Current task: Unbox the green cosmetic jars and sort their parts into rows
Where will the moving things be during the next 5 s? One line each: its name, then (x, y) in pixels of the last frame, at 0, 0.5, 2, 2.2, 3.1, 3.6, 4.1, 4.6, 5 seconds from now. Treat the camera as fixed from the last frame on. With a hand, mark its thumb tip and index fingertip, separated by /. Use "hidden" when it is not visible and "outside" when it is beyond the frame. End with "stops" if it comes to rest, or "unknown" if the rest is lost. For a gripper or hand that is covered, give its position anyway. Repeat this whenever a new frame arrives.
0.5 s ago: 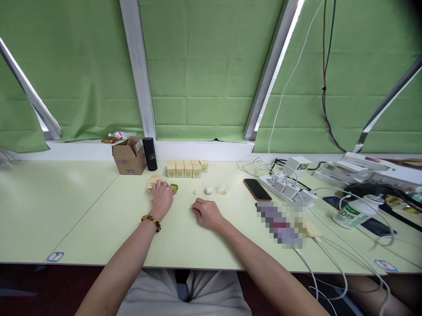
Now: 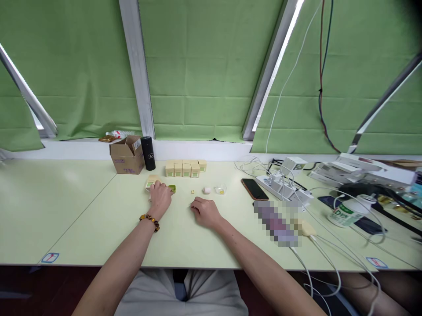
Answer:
small yellow carton: (202, 165) (202, 165) (204, 168) (204, 168) (192, 201) (191, 201) (192, 199) (191, 197) (191, 194)
left hand: (172, 190)/(170, 196) (172, 191)/(171, 193) (187, 201)/(190, 206) (185, 199)/(189, 203) (187, 207)/(189, 185) (182, 206)/(187, 188) (193, 206)/(187, 191) (190, 205)/(187, 187) (186, 200)/(190, 189)
right hand: (196, 208)/(193, 210) (217, 192)/(214, 191) (207, 171)/(206, 163) (208, 170)/(208, 163) (198, 209)/(200, 192) (209, 201)/(206, 192) (209, 199)/(207, 191) (197, 192)/(197, 183) (193, 199)/(195, 186)

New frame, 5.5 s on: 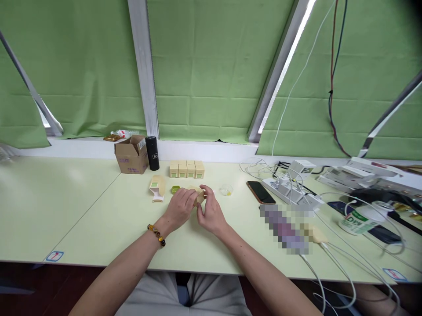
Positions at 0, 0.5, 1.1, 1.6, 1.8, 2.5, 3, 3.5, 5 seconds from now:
small yellow carton: (198, 196) (199, 198) (198, 198) (199, 196) (199, 196) (197, 195) (196, 190) (186, 182) (200, 187)
green jar lid: hidden hidden hidden hidden hidden (198, 194) (200, 192) (202, 194) (199, 208)
clear jar body: hidden hidden hidden hidden hidden hidden (204, 194) (206, 198) (198, 213)
left hand: (192, 201)/(199, 195) (194, 204)/(201, 197) (193, 204)/(198, 195) (194, 203)/(198, 193) (194, 203)/(200, 189) (191, 200)/(198, 186) (190, 198)/(198, 185) (181, 191)/(184, 175) (192, 195)/(191, 181)
right hand: (199, 205)/(201, 186) (202, 205)/(203, 185) (209, 199)/(209, 184) (215, 192)/(213, 183) (217, 195)/(206, 187) (203, 197)/(200, 197) (205, 192)/(206, 195) (209, 189)/(211, 192) (206, 189)/(203, 190)

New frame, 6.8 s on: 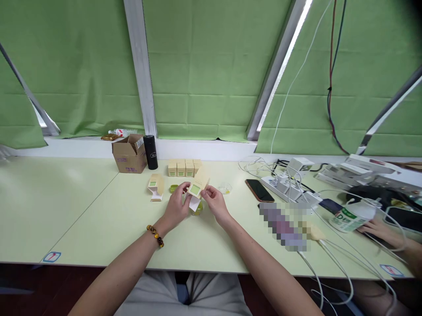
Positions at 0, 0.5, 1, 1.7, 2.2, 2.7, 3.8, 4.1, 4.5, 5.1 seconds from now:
small yellow carton: (197, 186) (197, 185) (198, 185) (202, 185) (197, 201) (163, 162) (146, 186) stops
green jar lid: (198, 208) (198, 208) (198, 208) (198, 208) (198, 208) (198, 208) (198, 208) (198, 208) (198, 208) (192, 190)
clear jar body: (196, 212) (196, 212) (196, 212) (196, 212) (196, 212) (196, 212) (196, 212) (196, 212) (196, 212) (195, 194)
left hand: (191, 194)/(191, 185) (199, 202)/(192, 183) (198, 202)/(192, 184) (192, 195)/(191, 187) (185, 194)/(188, 193) (162, 172)/(158, 169) (144, 186)/(142, 189) (143, 181)/(139, 176) (194, 217)/(198, 197) (192, 197)/(191, 186)
right hand: (201, 189)/(200, 188) (203, 188)/(200, 188) (204, 190)/(200, 186) (206, 190)/(208, 188) (203, 198)/(206, 196) (206, 192)/(210, 187) (205, 194)/(205, 188) (210, 193)/(207, 189) (213, 193)/(209, 189) (201, 192)/(198, 190)

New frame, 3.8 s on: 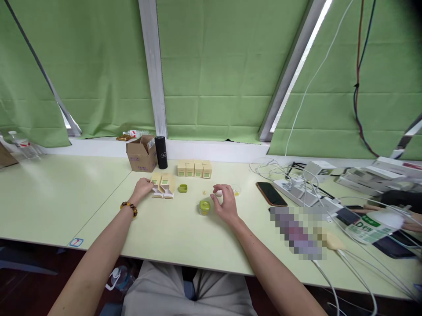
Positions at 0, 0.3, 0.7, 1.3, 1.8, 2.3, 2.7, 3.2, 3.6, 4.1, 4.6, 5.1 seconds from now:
green jar lid: (204, 205) (204, 205) (204, 205) (200, 190) (202, 193) (203, 191) (200, 192) (199, 193) (189, 186) stops
clear jar body: (204, 211) (204, 211) (204, 211) (203, 194) (206, 194) (206, 196) (203, 197) (206, 196) (208, 192) (220, 185) (252, 180) (238, 188)
white inner pot: hidden hidden hidden hidden (205, 194) hidden hidden hidden (193, 188) (194, 190) stops
left hand: (155, 184)/(152, 187) (154, 180)/(150, 174) (201, 216)/(206, 198) (200, 197)/(199, 186) (195, 197)/(198, 185) (198, 193)/(198, 191) (195, 191)/(195, 194) (193, 189)/(193, 193) (186, 182)/(183, 186) (188, 183)/(185, 188) stops
right hand: (213, 194)/(213, 189) (218, 194)/(216, 189) (222, 194)/(218, 189) (210, 192)/(206, 190) (207, 200)/(207, 189) (210, 191)/(207, 188) (203, 198)/(204, 188) (200, 201)/(202, 191) (207, 198)/(210, 186) (227, 183)/(222, 181) (252, 186)/(250, 176) (239, 196)/(234, 182)

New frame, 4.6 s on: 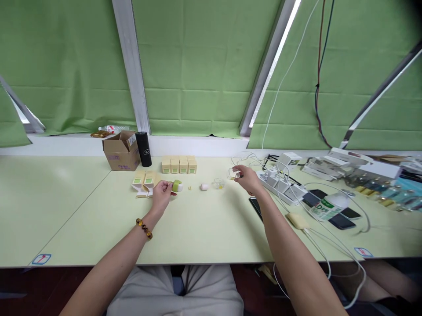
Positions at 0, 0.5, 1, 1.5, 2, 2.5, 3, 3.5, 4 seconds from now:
green jar lid: (176, 186) (175, 186) (176, 186) (176, 186) (175, 185) (175, 185) (175, 185) (177, 187) (189, 188)
clear jar body: (234, 173) (222, 182) (213, 182) (213, 180) hidden hidden hidden (209, 181) (209, 181)
left hand: (174, 181)/(171, 186) (174, 181)/(171, 186) (174, 181)/(171, 186) (174, 181)/(170, 185) (173, 180)/(170, 185) (173, 180)/(171, 185) (175, 181)/(171, 184) (182, 188)/(180, 186) (179, 193)/(188, 183)
right hand: (234, 179)/(232, 170) (223, 189)/(218, 176) (217, 185)/(213, 178) (217, 183)/(213, 176) (208, 189)/(205, 181) (204, 183)/(201, 179) (195, 185)/(192, 176) (180, 193)/(181, 181) (183, 193)/(183, 181)

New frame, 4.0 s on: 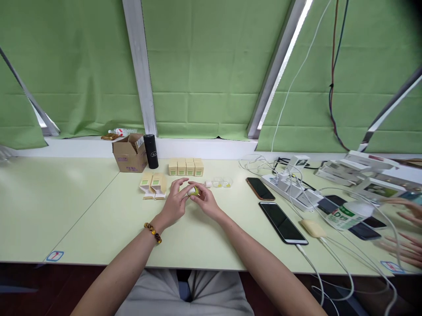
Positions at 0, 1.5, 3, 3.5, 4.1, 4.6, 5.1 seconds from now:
green jar lid: (196, 190) (195, 197) (187, 208) (187, 208) (187, 208) (188, 206) (193, 195)
white inner pot: (192, 190) (191, 197) hidden (202, 183) stops
left hand: (186, 195)/(195, 185) (194, 199)/(197, 195) (196, 181)/(196, 177) (201, 185)/(202, 185) (201, 185)/(202, 185) (197, 176)/(199, 174) (187, 195)/(190, 192)
right hand: (190, 195)/(189, 183) (197, 195)/(188, 191) (190, 214)/(188, 204) (191, 214)/(188, 204) (190, 214)/(187, 205) (191, 211)/(188, 202) (196, 200)/(196, 189)

